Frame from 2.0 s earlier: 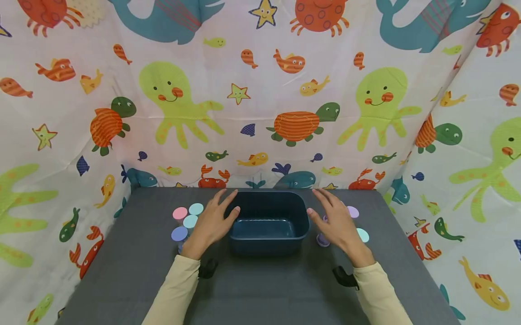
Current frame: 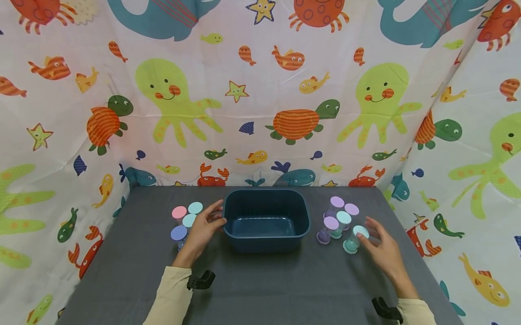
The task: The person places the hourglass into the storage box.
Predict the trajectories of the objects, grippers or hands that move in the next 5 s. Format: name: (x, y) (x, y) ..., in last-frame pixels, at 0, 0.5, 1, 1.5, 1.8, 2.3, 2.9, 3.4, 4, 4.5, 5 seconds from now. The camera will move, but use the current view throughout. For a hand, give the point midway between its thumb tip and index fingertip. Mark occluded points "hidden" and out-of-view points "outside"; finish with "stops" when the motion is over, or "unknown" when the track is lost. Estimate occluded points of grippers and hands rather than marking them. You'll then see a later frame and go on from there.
mint green hourglass: (355, 240) (355, 240) (356, 240) (358, 242) (360, 238) (358, 230) (345, 217) (330, 210) (307, 208) (283, 207) (267, 206)
right hand: (362, 224) (360, 229) (359, 232) (361, 232) (363, 228) (362, 221) (350, 209) (335, 203) (311, 200) (287, 197) (270, 196)

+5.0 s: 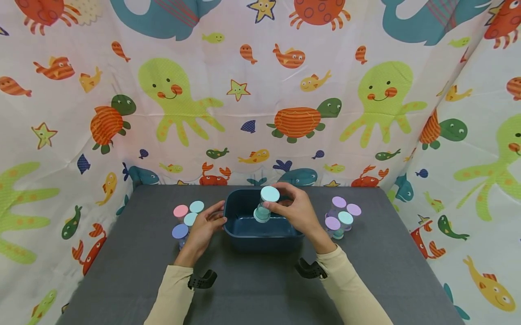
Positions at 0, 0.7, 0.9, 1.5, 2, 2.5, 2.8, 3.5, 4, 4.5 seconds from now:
mint green hourglass: (265, 205) (252, 206) (248, 206) (243, 207) (241, 211) (242, 213) stops
right hand: (270, 195) (253, 197) (250, 197) (244, 199) (241, 203) (243, 205) (243, 205) (244, 206) (249, 200) (262, 199)

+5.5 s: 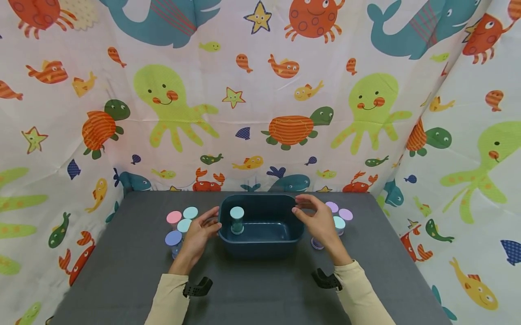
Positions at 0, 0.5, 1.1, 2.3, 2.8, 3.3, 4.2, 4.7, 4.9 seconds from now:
purple hourglass: (342, 222) (342, 222) (342, 222) (342, 222) (342, 223) (342, 223) (348, 226) (354, 221) (356, 219)
right hand: (296, 203) (316, 204) (335, 205) (351, 211) (350, 214) (347, 213) (353, 215) (359, 211) (361, 208)

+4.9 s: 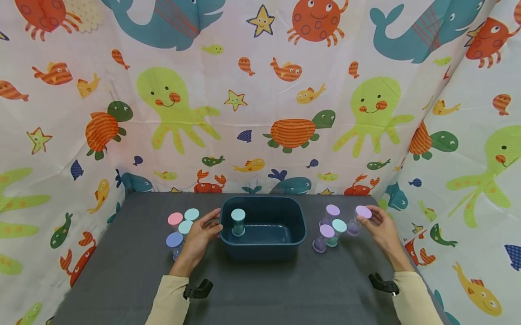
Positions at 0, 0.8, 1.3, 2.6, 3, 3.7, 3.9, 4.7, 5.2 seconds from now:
purple hourglass: (358, 221) (354, 208) (334, 206) (294, 207) (280, 210) (267, 217) (264, 218) (255, 219) (255, 221)
right hand: (363, 210) (359, 198) (339, 197) (298, 198) (284, 201) (268, 208) (265, 209) (255, 211) (256, 212)

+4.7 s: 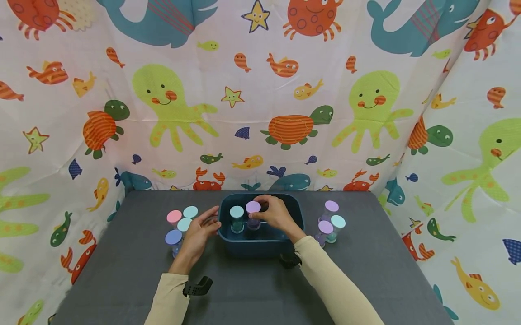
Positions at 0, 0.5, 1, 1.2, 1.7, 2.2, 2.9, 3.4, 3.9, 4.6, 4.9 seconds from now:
right hand: (254, 208) (254, 209) (254, 212) (254, 212) (256, 209) (260, 202) (283, 202) (306, 202) (326, 203) (342, 208) (342, 211)

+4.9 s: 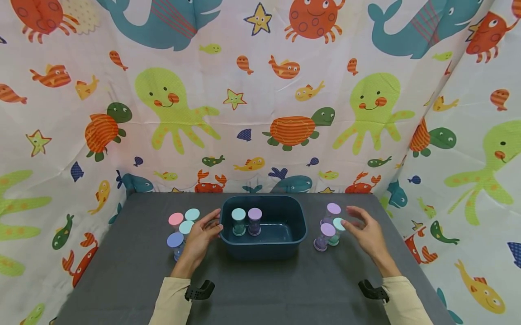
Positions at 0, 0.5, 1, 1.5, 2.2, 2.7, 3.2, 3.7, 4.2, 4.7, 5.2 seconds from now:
mint green hourglass: (336, 232) (336, 232) (336, 232) (337, 233) (342, 232) (350, 230) (359, 224) (352, 217) (339, 212) (325, 206) (309, 206)
right hand: (345, 213) (343, 219) (340, 222) (339, 223) (345, 222) (355, 220) (363, 214) (357, 207) (344, 201) (331, 196) (315, 196)

